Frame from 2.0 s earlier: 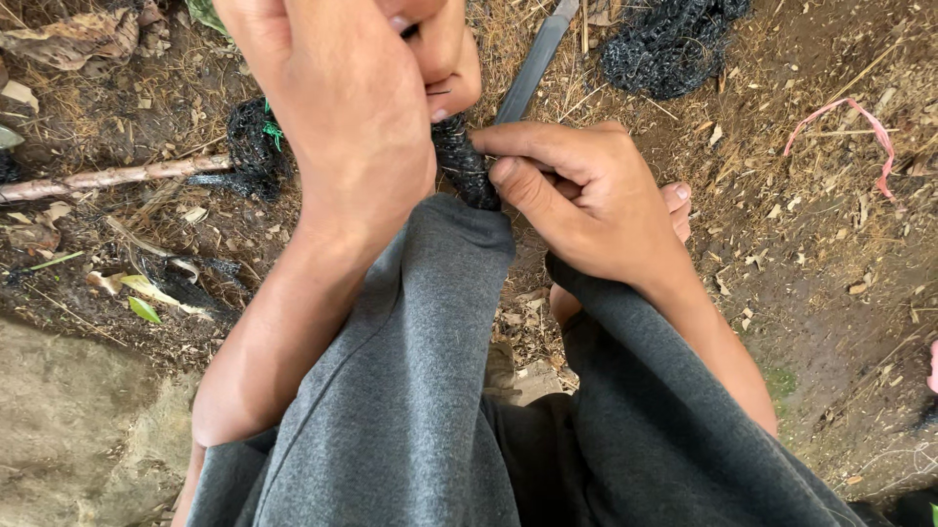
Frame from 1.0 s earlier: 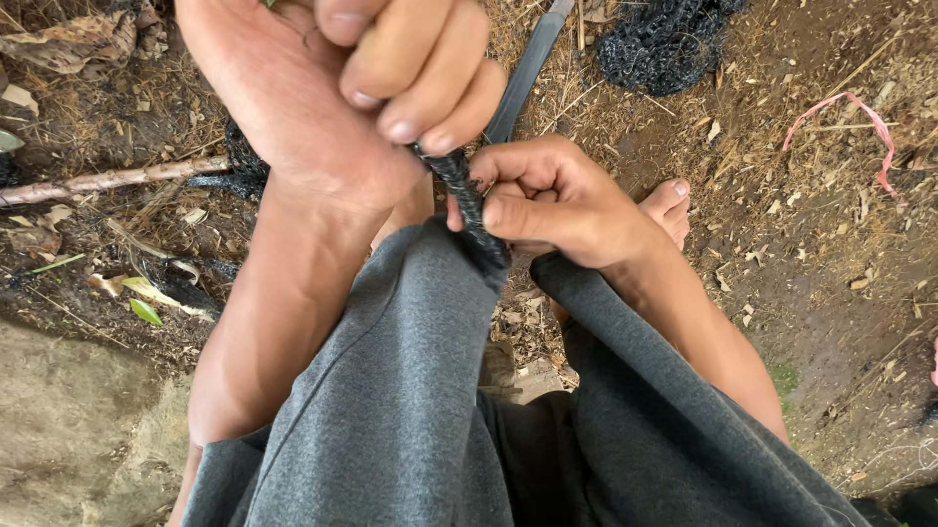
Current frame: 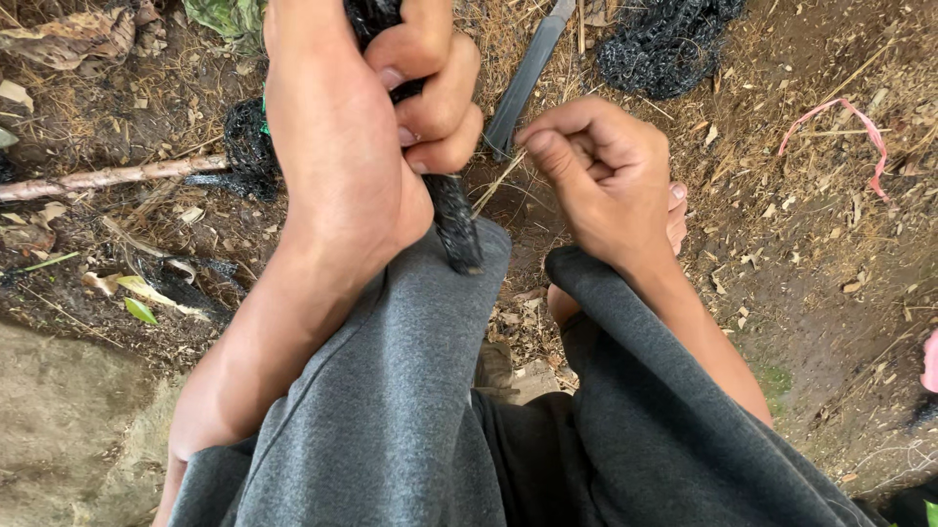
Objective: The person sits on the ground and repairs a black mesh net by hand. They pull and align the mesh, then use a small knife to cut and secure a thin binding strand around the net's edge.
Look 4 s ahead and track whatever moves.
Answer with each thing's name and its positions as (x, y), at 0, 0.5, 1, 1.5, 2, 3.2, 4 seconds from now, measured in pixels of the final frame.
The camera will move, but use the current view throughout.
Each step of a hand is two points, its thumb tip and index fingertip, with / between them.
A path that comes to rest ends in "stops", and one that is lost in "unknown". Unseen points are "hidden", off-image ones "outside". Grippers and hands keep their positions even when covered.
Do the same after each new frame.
long stick wrapped in black mesh: (443, 198) (474, 160) (489, 141) (503, 123) outside (434, 84) (401, 60)
thin tan binding strand: (498, 181) (513, 154) (529, 99) (586, 142) (504, 89) (532, 125) (514, 114)
left hand: outside/(377, 75) outside/(317, 61) unknown
right hand: (525, 144)/(524, 140) (526, 119)/(523, 116) (535, 180)/(527, 169) (641, 81)/(619, 88) (503, 148)/(492, 140) (618, 96)/(588, 138) (499, 98)/(473, 121)

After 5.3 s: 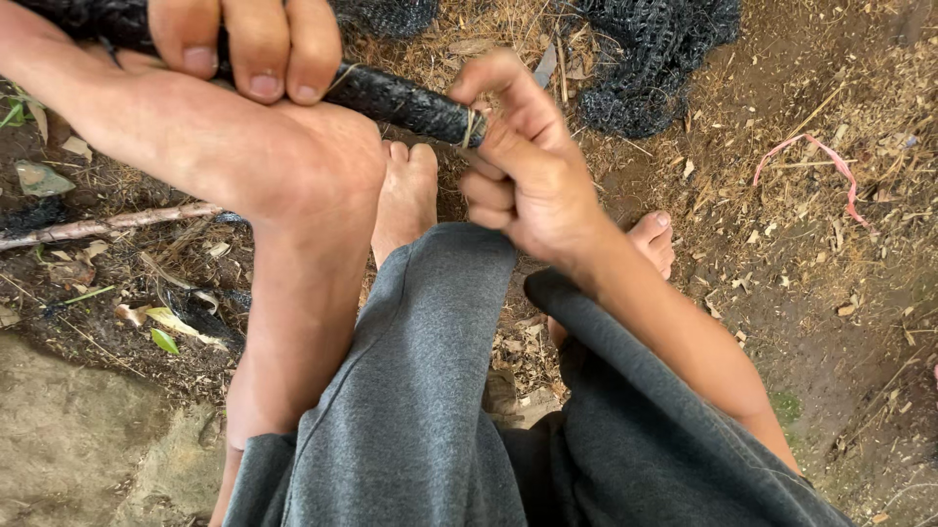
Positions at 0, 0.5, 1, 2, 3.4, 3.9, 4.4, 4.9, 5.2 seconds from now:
long stick wrapped in black mesh: (366, 91) (315, 58) (72, 37) (160, 231) (167, 217) (147, 211) (192, 238) (172, 229) (169, 244)
thin tan binding strand: (471, 127) (440, 96) (685, 39) (560, 76) (513, 103) (545, 135) (534, 130) (518, 166) (516, 158)
left hand: (14, 60)/(185, 24) outside/(128, 14) (449, 57)/(507, 36) (540, 131)/(530, 88) (507, 114)/(488, 84) (497, 106)/(494, 76) (519, 169)/(517, 140) (515, 148)/(511, 125) (513, 176)/(493, 149)
right hand: (482, 108)/(463, 107) (470, 136)/(462, 97) (674, 50)/(684, 81) (563, 81)/(541, 102) (562, 87)/(549, 98) (601, 181)/(586, 175) (573, 56)/(549, 62) (539, 206)/(538, 203) (516, 101)/(507, 109)

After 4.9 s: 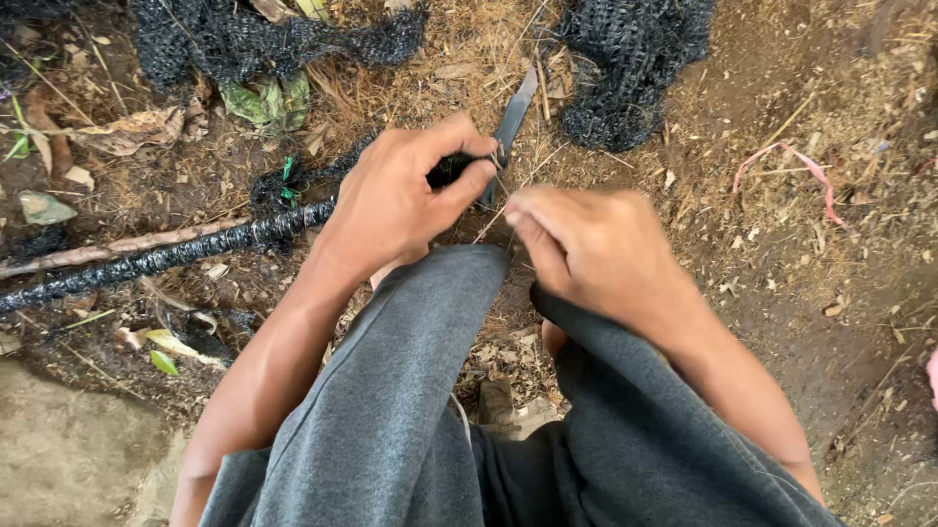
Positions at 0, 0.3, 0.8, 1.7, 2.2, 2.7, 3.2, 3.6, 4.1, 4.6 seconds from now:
long stick wrapped in black mesh: (176, 253) (173, 267) (187, 268) (186, 269) (181, 260) (184, 257) (185, 255) (182, 255) (184, 252) (178, 258)
thin tan binding strand: (501, 183) (500, 175) (509, 181) (512, 156) (507, 155) (516, 149) (518, 146) (523, 132) (523, 143) (519, 150)
left hand: (497, 167)/(492, 145) (496, 193)/(476, 168) (502, 195)/(491, 171) (508, 197)/(536, 147) (501, 178)/(520, 110) (505, 163)/(519, 127) (521, 163)/(515, 122) (517, 163)/(514, 131) stops
right hand: (522, 220)/(521, 217) (498, 122)/(490, 130) (537, 151)/(536, 157) (503, 92)/(509, 100) (517, 155)/(519, 150) (530, 146)/(539, 159) (537, 150)/(539, 166) (526, 147)/(541, 150) (535, 137)/(546, 148) (525, 158)/(537, 133)

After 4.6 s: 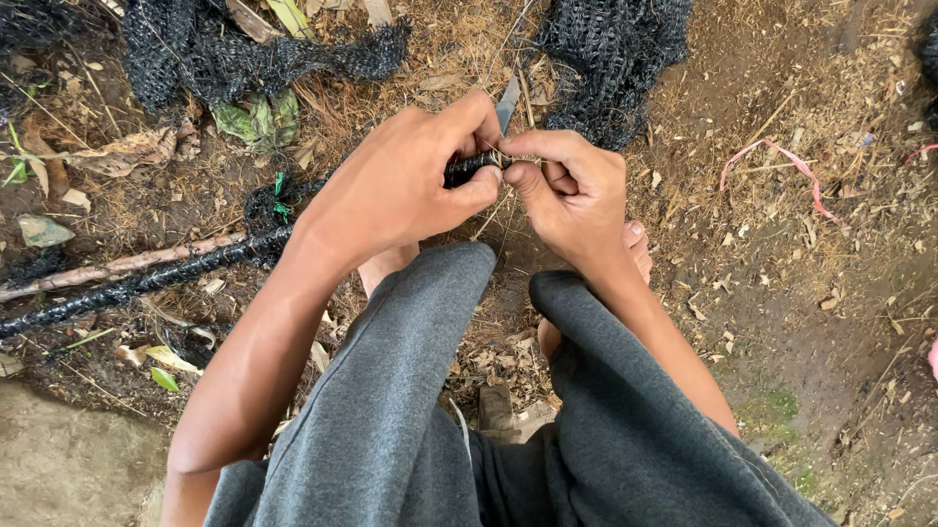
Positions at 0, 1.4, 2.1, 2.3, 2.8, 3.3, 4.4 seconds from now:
long stick wrapped in black mesh: (164, 275) (133, 280) (137, 275) (140, 273) (142, 271) (144, 262) (192, 276)
thin tan binding strand: (498, 158) (500, 148) (507, 148) (506, 146) (510, 146) (494, 136) (500, 184)
left hand: (494, 175)/(486, 138) (495, 166)/(504, 135) (499, 155)/(508, 128) (499, 154)/(509, 127) (496, 141)/(500, 113) (489, 122)/(486, 106) (508, 190)/(493, 176)
right hand: (504, 165)/(514, 141) (507, 165)/(531, 166) (503, 161)/(524, 170) (502, 164)/(524, 170) (525, 173)/(531, 168) (513, 193)/(488, 174) (525, 182)/(541, 186)

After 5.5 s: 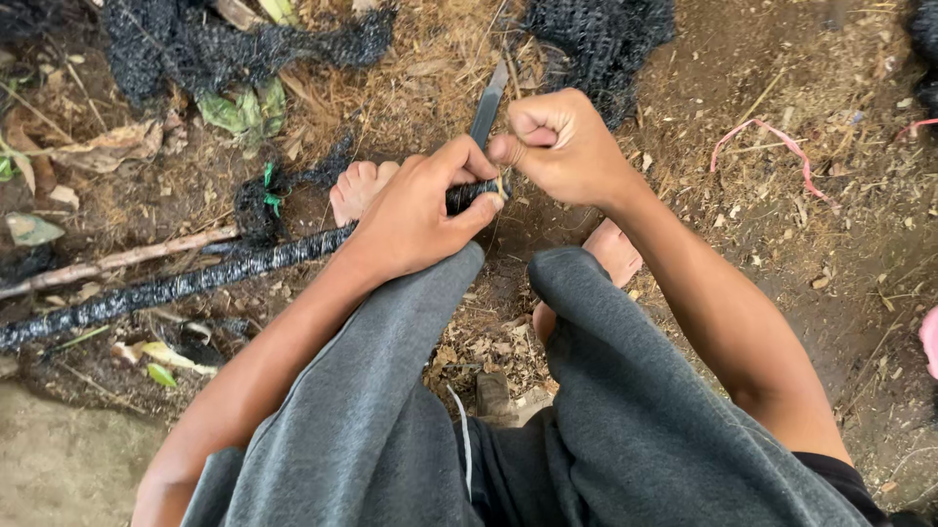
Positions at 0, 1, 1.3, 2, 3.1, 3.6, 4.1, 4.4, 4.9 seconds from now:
long stick wrapped in black mesh: (176, 287) (197, 281) (194, 276) (195, 274) (195, 275) (185, 274) (182, 266) (189, 265) (200, 258)
thin tan binding strand: (500, 187) (512, 212) (501, 189) (502, 181) (505, 180) (502, 168) (507, 142) (512, 145) (517, 142)
left hand: (493, 207)/(480, 177) (501, 213)/(512, 177) (497, 196)/(495, 164) (502, 194)/(517, 163) (502, 189)/(510, 152) (491, 175)/(498, 139) (501, 155)/(495, 135) (505, 156)/(500, 133) (514, 154)/(509, 123)
right hand: (483, 150)/(554, 142) (535, 168)/(524, 173) (515, 204)/(501, 192) (525, 190)/(527, 180) (515, 166)/(519, 170) (503, 152)/(512, 159) (515, 139)/(526, 144) (527, 141)/(533, 147) (527, 146)/(527, 153)

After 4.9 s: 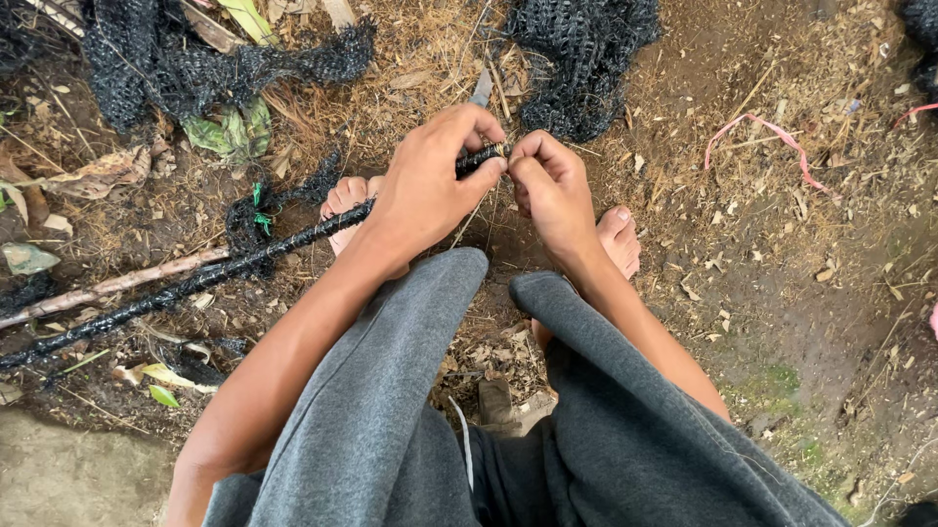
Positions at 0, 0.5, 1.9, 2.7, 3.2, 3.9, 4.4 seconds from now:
long stick wrapped in black mesh: (183, 288) (185, 284) (180, 282) (168, 287) (175, 290) (175, 297) (192, 309)
thin tan binding strand: (501, 152) (501, 151) (499, 131) (533, 127) (491, 159) (495, 167) (503, 186)
left hand: (497, 166)/(490, 135) (497, 156)/(491, 132) (492, 146)/(484, 126) (484, 157)/(470, 142) (487, 165)/(474, 151) (490, 185)/(492, 155) (504, 214)/(495, 164)
right hand: (512, 156)/(513, 163) (507, 161)/(511, 169) (498, 140)/(507, 127) (606, 118)/(594, 125) (555, 151)/(540, 111) (474, 130)/(482, 127) (494, 141)/(501, 136)

